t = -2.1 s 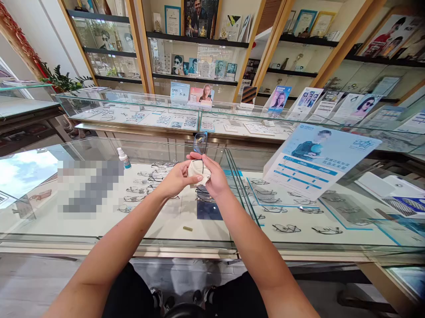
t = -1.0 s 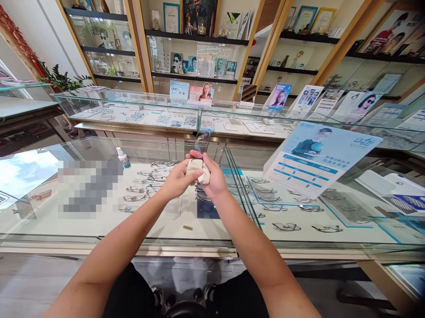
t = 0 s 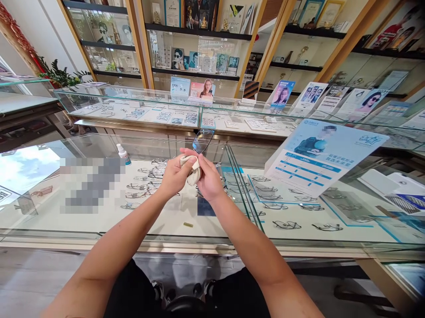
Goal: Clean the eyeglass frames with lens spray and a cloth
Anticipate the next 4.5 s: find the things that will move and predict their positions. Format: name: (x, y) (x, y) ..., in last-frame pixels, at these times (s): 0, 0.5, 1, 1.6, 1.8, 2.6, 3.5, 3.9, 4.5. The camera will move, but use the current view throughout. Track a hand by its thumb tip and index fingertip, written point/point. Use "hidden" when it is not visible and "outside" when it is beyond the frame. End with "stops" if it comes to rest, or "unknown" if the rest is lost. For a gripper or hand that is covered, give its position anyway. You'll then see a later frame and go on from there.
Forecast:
dark-framed eyeglasses: (203, 149) (218, 142) (204, 143) (195, 158) (195, 157) (195, 155) (185, 145) (186, 144) (192, 132)
cream cleaning cloth: (193, 169) (170, 144) (165, 171) (152, 161) (152, 161) (153, 161) (162, 157) (162, 157) (160, 150)
left hand: (197, 157)/(188, 169) (167, 137)/(166, 136) (159, 135)/(156, 156) (198, 165)/(186, 143) (198, 166)/(187, 143) (196, 164)/(190, 145) (182, 150)/(161, 134) (182, 150)/(162, 135) (180, 138)/(162, 121)
right hand: (198, 153)/(185, 153) (221, 142)/(212, 141) (208, 150)/(199, 157) (202, 157)/(200, 173) (203, 158)/(199, 173) (203, 156)/(197, 171) (196, 159)/(207, 141) (199, 155)/(209, 139) (207, 141)/(216, 125)

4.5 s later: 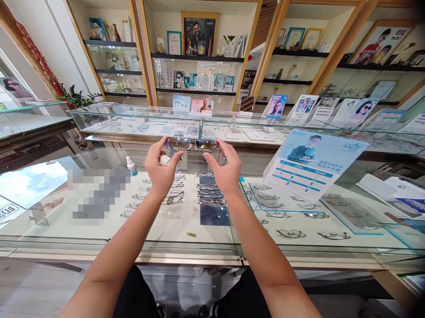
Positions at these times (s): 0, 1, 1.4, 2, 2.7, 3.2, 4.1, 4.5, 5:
dark-framed eyeglasses: (192, 144) (206, 112) (206, 112) (210, 113) (205, 112) (205, 112) (206, 111) (206, 111) (212, 109)
cream cleaning cloth: (165, 160) (167, 134) stops
left hand: (182, 150)/(167, 135) (193, 124)/(180, 97) (192, 122)/(176, 97) (194, 122)/(180, 100) (193, 120)/(175, 101) (195, 120)/(174, 103) (190, 119)/(179, 98) (190, 120)/(177, 98) (191, 121)/(180, 102)
right hand: (205, 151)/(212, 137) (228, 128)/(235, 106) (228, 124)/(236, 105) (228, 121)/(240, 105) (222, 123)/(230, 106) (217, 121)/(226, 106) (217, 119)/(226, 105) (217, 120)/(227, 105) (225, 117)/(239, 95)

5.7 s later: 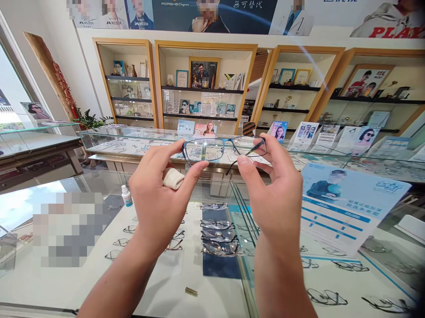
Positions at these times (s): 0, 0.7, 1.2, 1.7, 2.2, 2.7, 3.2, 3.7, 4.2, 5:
dark-framed eyeglasses: (226, 148) (217, 142) (217, 142) (216, 143) (212, 143) (210, 142) (209, 142) (209, 144) (211, 144) (208, 146)
cream cleaning cloth: (173, 178) (167, 170) (172, 169) (172, 167) (170, 167) (168, 167) (171, 166) (175, 166) (174, 167) (168, 175)
left hand: (203, 162)/(189, 144) (192, 153)/(179, 132) (200, 153)/(182, 135) (201, 151)/(182, 137) (198, 151)/(176, 135) (197, 152)/(171, 129) (200, 152)/(175, 129) (202, 152)/(180, 133) (204, 152)/(178, 135) (207, 158)/(161, 133)
right hand: (240, 156)/(254, 132) (239, 157)/(258, 126) (242, 159)/(262, 124) (241, 160)/(259, 124) (238, 160)/(251, 129) (239, 161)/(252, 127) (238, 164)/(254, 124) (240, 167)/(255, 125) (242, 165)/(260, 123) (226, 161)/(241, 130)

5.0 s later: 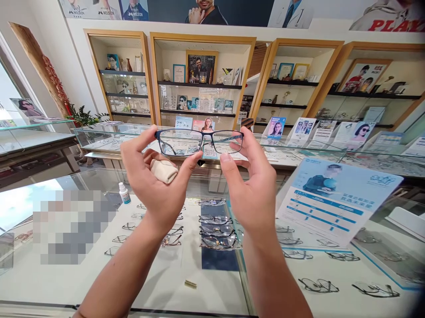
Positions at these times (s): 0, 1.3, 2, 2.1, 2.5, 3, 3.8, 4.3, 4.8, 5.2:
dark-framed eyeglasses: (205, 141) (207, 139) (203, 139) (204, 139) (204, 140) (204, 142) (208, 143) (211, 144) stops
cream cleaning cloth: (164, 170) (166, 165) (169, 165) (169, 165) (168, 168) (167, 166) (172, 166) (175, 167) stops
left hand: (203, 154)/(156, 128) (201, 149)/(167, 126) (200, 147)/(162, 123) (199, 147)/(161, 123) (199, 150)/(156, 125) (200, 155)/(155, 126) (205, 156)/(162, 124) (208, 157)/(167, 127) (212, 158)/(171, 129) (209, 158)/(172, 133)
right hand: (223, 156)/(238, 124) (224, 155)/(245, 123) (229, 157)/(249, 116) (229, 157)/(248, 117) (233, 152)/(243, 117) (251, 143)/(244, 124) (255, 140)/(243, 132) (257, 141)/(247, 134) (260, 141)/(247, 137) (259, 142)/(249, 138)

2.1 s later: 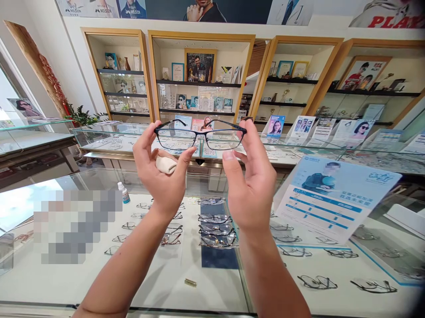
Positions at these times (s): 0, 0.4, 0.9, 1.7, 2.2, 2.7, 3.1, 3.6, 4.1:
dark-framed eyeglasses: (201, 138) (201, 139) (201, 141) (205, 141) (208, 143) (210, 143) (211, 144) (210, 143) (212, 146)
cream cleaning cloth: (166, 164) (165, 168) (164, 165) (169, 165) (173, 166) (174, 166) (172, 168) (171, 168) (175, 163)
left hand: (196, 146)/(157, 122) (196, 149)/(152, 124) (197, 154)/(151, 125) (202, 155)/(158, 123) (205, 156)/(164, 126) (209, 157)/(168, 128) (205, 157)/(168, 132) (206, 156)/(167, 130) (207, 158)/(179, 126)
right hand: (226, 155)/(245, 115) (230, 151)/(240, 116) (248, 141)/(241, 122) (252, 138)/(241, 130) (254, 139)/(244, 133) (257, 140)/(244, 135) (256, 140)/(246, 137) (252, 138)/(243, 139) (249, 148)/(242, 144)

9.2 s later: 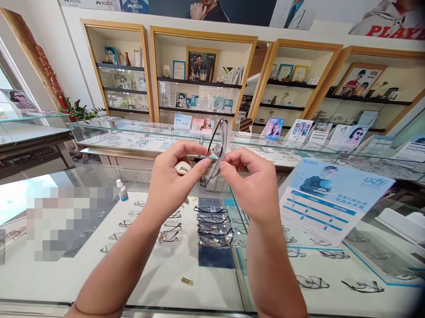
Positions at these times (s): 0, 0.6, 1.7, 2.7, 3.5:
dark-framed eyeglasses: (216, 155) (215, 153) (212, 153) (213, 149) (187, 137)
cream cleaning cloth: (183, 168) (184, 168) (184, 167) (183, 166) (159, 157)
left hand: (212, 160)/(208, 155) (216, 156)/(211, 161) (212, 154)/(207, 163) (213, 152)/(206, 160) (184, 136)/(183, 146)
right hand: (223, 164)/(223, 170) (224, 158)/(222, 163) (220, 163)/(227, 141) (219, 161)/(218, 163) (215, 171)/(216, 173)

